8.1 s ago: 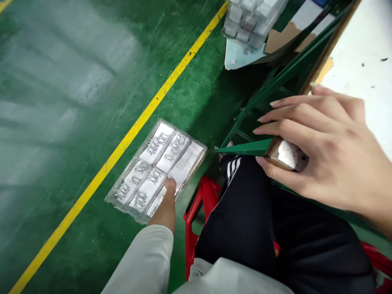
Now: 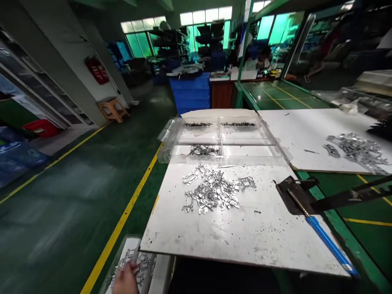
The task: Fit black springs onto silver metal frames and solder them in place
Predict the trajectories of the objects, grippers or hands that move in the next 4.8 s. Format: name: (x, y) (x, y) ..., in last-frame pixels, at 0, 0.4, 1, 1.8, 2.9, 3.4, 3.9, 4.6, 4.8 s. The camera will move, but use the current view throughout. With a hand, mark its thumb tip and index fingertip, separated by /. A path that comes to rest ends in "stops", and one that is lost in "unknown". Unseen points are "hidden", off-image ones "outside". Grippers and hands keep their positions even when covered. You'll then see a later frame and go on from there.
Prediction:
silver metal frame: hidden hidden hidden hidden (204, 156) (222, 154) (218, 162) (226, 165) (231, 167)
thin black spring: hidden hidden hidden hidden (234, 164) (237, 161) (235, 165) (242, 166) (239, 167)
left hand: (130, 254)/(133, 256) (183, 172)/(185, 169) (205, 168)/(206, 165) (183, 180)/(180, 180) (216, 157)/(207, 154) (232, 155)/(228, 150) (232, 162)/(228, 162) (231, 167)/(232, 163) (233, 171)/(233, 162)

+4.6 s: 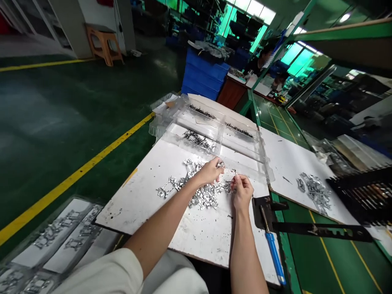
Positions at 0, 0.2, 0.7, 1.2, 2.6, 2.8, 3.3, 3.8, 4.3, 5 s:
silver metal frame: (220, 165) (224, 169) (226, 170) (221, 164) (220, 168) (218, 165) (220, 166) (221, 167) (226, 174) (226, 174)
thin black spring: (233, 172) (231, 172) (229, 171) (224, 162) (224, 168) (223, 168) (223, 170) (223, 170) (228, 175) (228, 174)
left hand: (225, 170)/(226, 166) (225, 174)/(227, 165) (228, 173)/(228, 168) (222, 162)/(222, 161) (226, 163)/(221, 163) (226, 162)/(221, 162) (226, 163)/(222, 163) (228, 166)/(224, 163) (231, 171)/(230, 169) (231, 173)/(230, 169)
right hand: (237, 176)/(235, 179) (236, 177)/(233, 180) (233, 175)/(233, 178) (230, 168)/(229, 173) (229, 171)/(226, 174) (229, 173)/(225, 175) (224, 175)/(224, 179) (225, 176)/(226, 182) (224, 179)/(232, 184) (224, 179)/(230, 186)

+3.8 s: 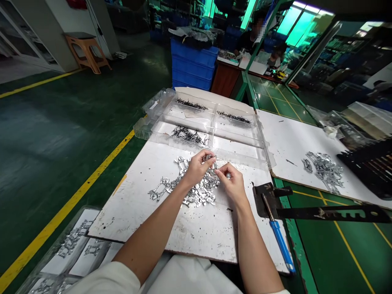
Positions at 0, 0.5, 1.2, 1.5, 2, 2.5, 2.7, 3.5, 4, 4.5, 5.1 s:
silver metal frame: (212, 162) (217, 168) (218, 168) (217, 165) (223, 169) (224, 170) (223, 170) (223, 168) (221, 162) (220, 164) (225, 160)
thin black spring: (215, 164) (219, 169) (219, 168) (218, 165) (223, 169) (224, 170) (224, 170) (224, 168) (222, 161) (221, 162) (225, 158)
left hand: (217, 159)/(215, 157) (221, 165)/(220, 162) (221, 167)/(221, 163) (219, 165)/(221, 156) (220, 172)/(227, 166) (220, 172)/(228, 168) (218, 172)/(227, 167) (221, 170)/(228, 166) (223, 166)/(221, 157) (222, 164)/(217, 156) (219, 161)/(215, 147)
right hand: (216, 171)/(220, 176) (217, 173)/(226, 178) (216, 174)/(224, 179) (218, 171)/(223, 172) (223, 171)/(227, 174) (225, 172)/(228, 178) (222, 173)/(226, 175) (225, 172)/(229, 177) (223, 171)/(228, 167) (224, 171)/(227, 170) (230, 167)/(233, 170)

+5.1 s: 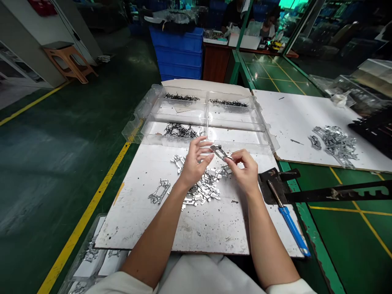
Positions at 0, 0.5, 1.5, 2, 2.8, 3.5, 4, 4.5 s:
silver metal frame: (220, 153) (239, 160) hidden hidden hidden hidden hidden hidden
silver metal frame: hidden hidden (172, 152) (168, 148) (165, 148) (166, 146) (182, 140) (187, 152)
thin black spring: hidden hidden hidden (190, 131) (189, 128) (193, 125) (211, 132) (224, 142)
left hand: (214, 155)/(208, 141) (184, 158)/(184, 152) (174, 156)/(171, 152) (172, 150)/(171, 145) (172, 146)/(171, 150) (170, 143)/(169, 146) (185, 137)/(181, 132) (190, 145)/(193, 140)
right hand: (227, 159)/(231, 161) (242, 159)/(241, 153) (193, 135)/(194, 135) (195, 133)/(192, 132) (190, 128)/(191, 130) (194, 124)/(194, 128) (213, 130)/(212, 133) (227, 142)/(223, 143)

